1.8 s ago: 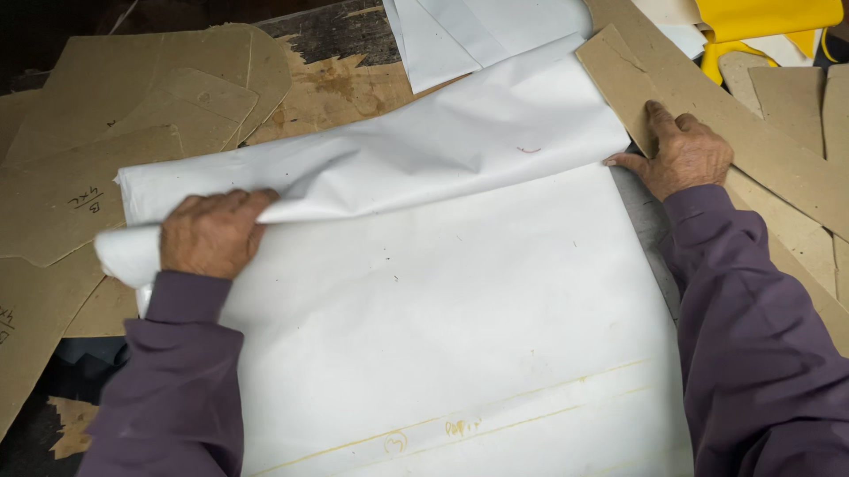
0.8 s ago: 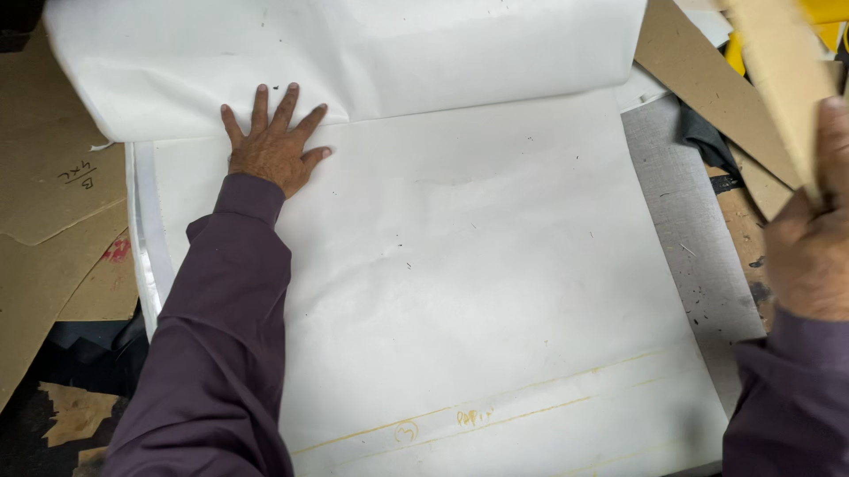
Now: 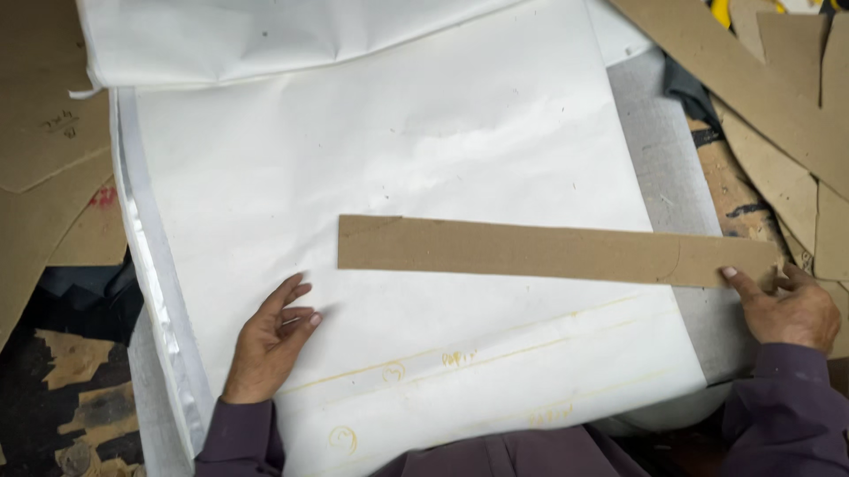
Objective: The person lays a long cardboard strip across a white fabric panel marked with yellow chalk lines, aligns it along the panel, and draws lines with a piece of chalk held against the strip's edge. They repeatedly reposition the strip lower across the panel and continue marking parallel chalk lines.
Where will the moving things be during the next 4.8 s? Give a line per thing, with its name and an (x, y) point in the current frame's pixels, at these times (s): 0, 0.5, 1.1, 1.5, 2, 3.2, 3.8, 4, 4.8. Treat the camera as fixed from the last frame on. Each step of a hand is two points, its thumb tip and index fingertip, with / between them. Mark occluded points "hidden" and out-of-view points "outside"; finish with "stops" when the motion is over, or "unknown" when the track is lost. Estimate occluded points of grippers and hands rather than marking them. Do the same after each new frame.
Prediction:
long cardboard strip: (557, 252) (526, 244) (409, 284) (411, 284) (420, 284) (464, 300) (461, 300) (465, 301) (489, 288)
left hand: (317, 314)/(298, 269) (306, 278)/(298, 266) (212, 359)/(188, 352) (233, 367)/(183, 354) (242, 374)/(210, 357) (266, 391)/(238, 370) (268, 392)/(242, 371) (272, 379)/(250, 369) (268, 356)/(245, 355)
right hand: (720, 266)/(785, 265) (758, 250)/(772, 234) (637, 270)/(639, 250) (637, 261)/(637, 247) (637, 261)/(639, 249) (652, 280)/(658, 275) stops

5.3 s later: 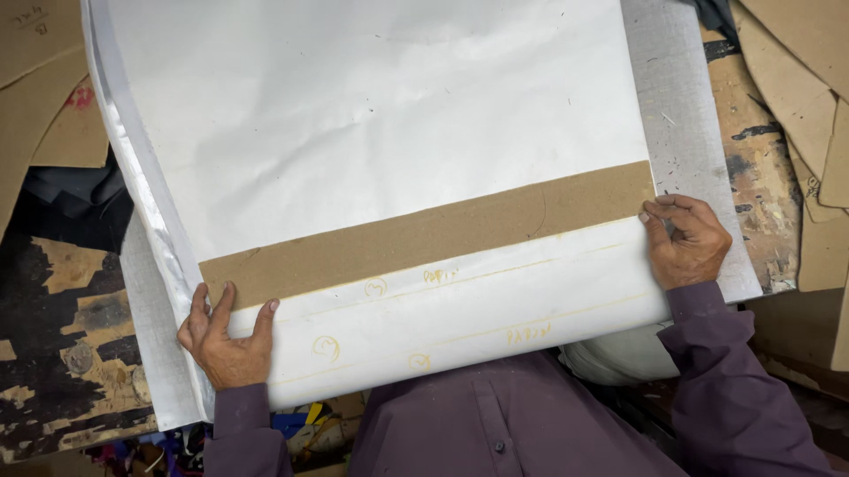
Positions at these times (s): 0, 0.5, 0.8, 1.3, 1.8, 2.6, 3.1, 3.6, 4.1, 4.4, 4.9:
long cardboard strip: (432, 235) (422, 231) (402, 235) (397, 241) (402, 240) (384, 240) (406, 236) (481, 220) (483, 222) stops
small yellow chalk stub: hidden hidden hidden hidden (563, 229) (467, 221) (539, 206) (545, 198) (253, 251) hidden hidden
left hand: (276, 307)/(235, 290) (429, 262)/(425, 242) (450, 258)/(446, 235) (492, 311)/(457, 238) (502, 314)/(475, 243) (479, 315)/(455, 244) (487, 313)/(460, 242) (326, 284)/(308, 253) (341, 283)/(314, 265) (348, 284)/(317, 268) (343, 287)/(311, 265)
right hand: (645, 215)/(650, 205) (509, 236)/(504, 226) (514, 223)/(519, 208) (595, 220)/(611, 203) (588, 243)/(567, 202) (476, 219)/(470, 212) (548, 208)/(544, 200) (547, 200)/(545, 196) (259, 250)/(250, 245) (247, 248)/(242, 247) (304, 239)/(298, 238)

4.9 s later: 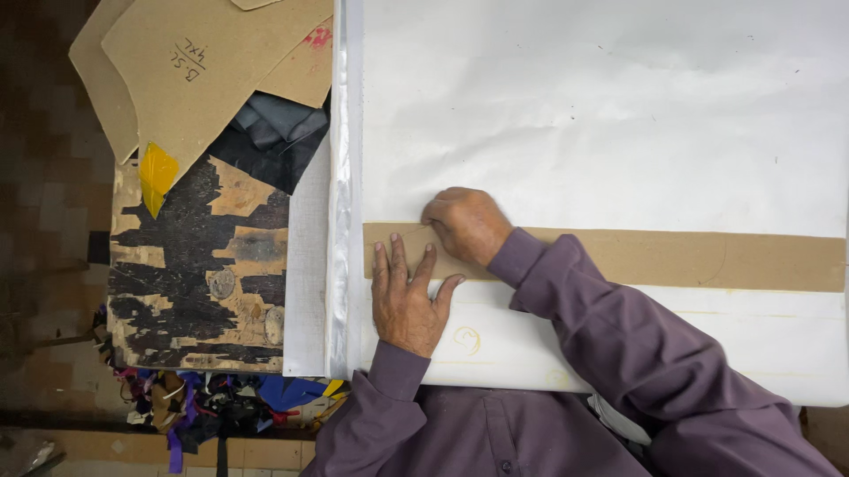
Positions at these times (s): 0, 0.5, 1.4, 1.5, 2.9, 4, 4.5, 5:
long cardboard strip: (604, 256) (583, 257) (566, 254) (581, 255) (614, 258) (614, 258) (626, 257) (607, 260)
small yellow chalk stub: hidden hidden hidden hidden (647, 292) (680, 263) hidden hidden
triangular yellow chalk piece: hidden hidden hidden hidden (535, 18) (646, 149) outside outside
left hand: (460, 280)/(432, 250) (435, 282)/(406, 251) (400, 279)/(371, 252) (403, 280)/(376, 251) (507, 94)/(519, 68) (618, 153)/(630, 132) (598, 267)/(611, 220) (482, 277)/(487, 230)
right hand: (435, 222)/(429, 220) (613, 232)/(602, 232) (834, 248)/(814, 237) (841, 249)/(823, 235) (654, 300)/(653, 285) (680, 263)/(675, 243) outside outside

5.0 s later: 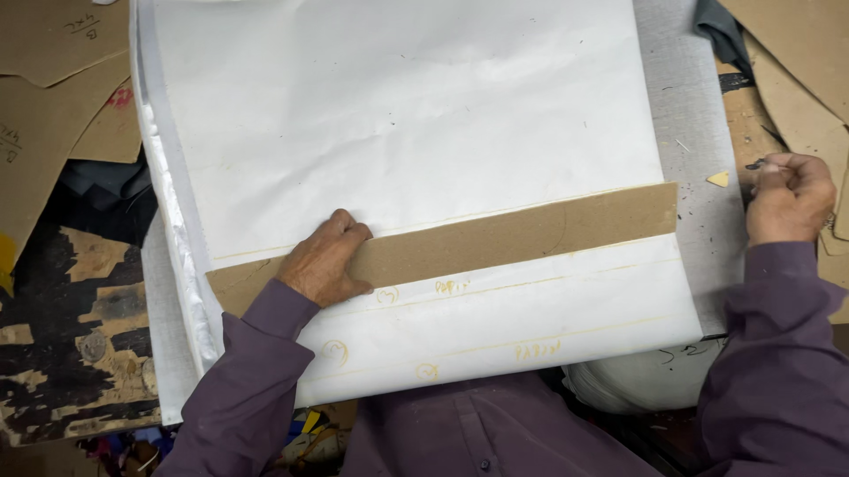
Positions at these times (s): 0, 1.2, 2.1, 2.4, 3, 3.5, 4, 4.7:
long cardboard strip: (451, 248) (386, 142) stops
triangular yellow chalk piece: (719, 179) (719, 179) (719, 179) (719, 179) (719, 179) (719, 190) (486, 254) (467, 257)
left hand: (368, 286)/(366, 240) (406, 303)/(333, 235) (404, 306)/(331, 236) (400, 305)/(324, 234) (372, 305)/(303, 238) (374, 306)/(299, 240) (465, 311)/(432, 237) (473, 315)/(442, 240)
right hand: (768, 165)/(764, 159) (372, 265)/(374, 248) (380, 258)/(381, 231) (375, 258)/(380, 232) (680, 245)/(677, 229) (721, 194)/(727, 179) (489, 260)/(486, 246) (471, 261)/(470, 249)

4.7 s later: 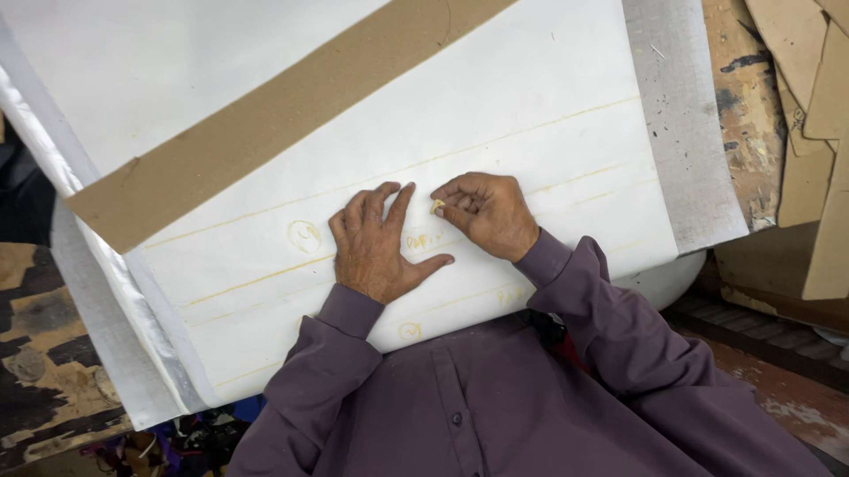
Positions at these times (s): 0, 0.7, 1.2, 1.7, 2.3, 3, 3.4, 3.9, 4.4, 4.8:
long cardboard strip: (312, 93) (312, 93) (312, 93) (312, 93) (312, 93) (312, 93) (312, 93) (339, 72) (411, 109) (421, 90)
triangular yellow chalk piece: (438, 205) (440, 199) (451, 191) (444, 191) (443, 196) (454, 182) (630, 107) (680, 96) (683, 92) (686, 89)
left hand: (451, 265)/(409, 189) (454, 268)/(408, 190) (451, 267)/(407, 190) (450, 266)/(408, 190) (449, 265)/(406, 190) (447, 266)/(403, 191) (370, 212)/(336, 163) (243, 177)/(222, 110) (291, 145)/(308, 124) (288, 139)/(287, 94)
right hand: (443, 208)/(440, 196) (439, 207)/(441, 199) (451, 195)/(456, 190) (447, 196)/(452, 189) (445, 202)/(447, 195) (460, 183)/(462, 179) (636, 105)/(632, 101) (688, 80)/(705, 61) (594, 76)/(638, 11) (629, 59)/(665, 17)

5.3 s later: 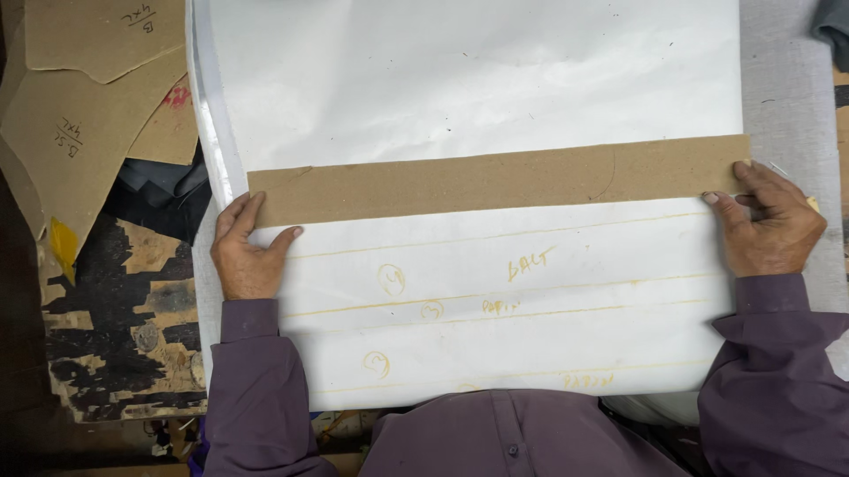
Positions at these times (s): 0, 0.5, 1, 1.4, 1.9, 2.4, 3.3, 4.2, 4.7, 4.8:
long cardboard strip: (497, 180) (476, 184) (450, 179) (446, 179) (471, 173) (484, 166) (484, 172) stops
left hand: (301, 235)/(266, 197) (287, 238)/(266, 219) (275, 239)/(260, 219) (273, 233)/(256, 213) (279, 229)/(269, 206) (280, 231)/(271, 205) (279, 233)/(271, 205) (374, 239)/(382, 212) (419, 212)/(424, 183) (420, 212)/(425, 183)
right hand: (711, 201)/(735, 177) (714, 194)/(726, 177) (705, 180)/(727, 158) (703, 174)/(710, 156) (710, 167)/(718, 152) (717, 170)/(722, 160) (718, 168)/(721, 162) (708, 175)/(721, 160) stops

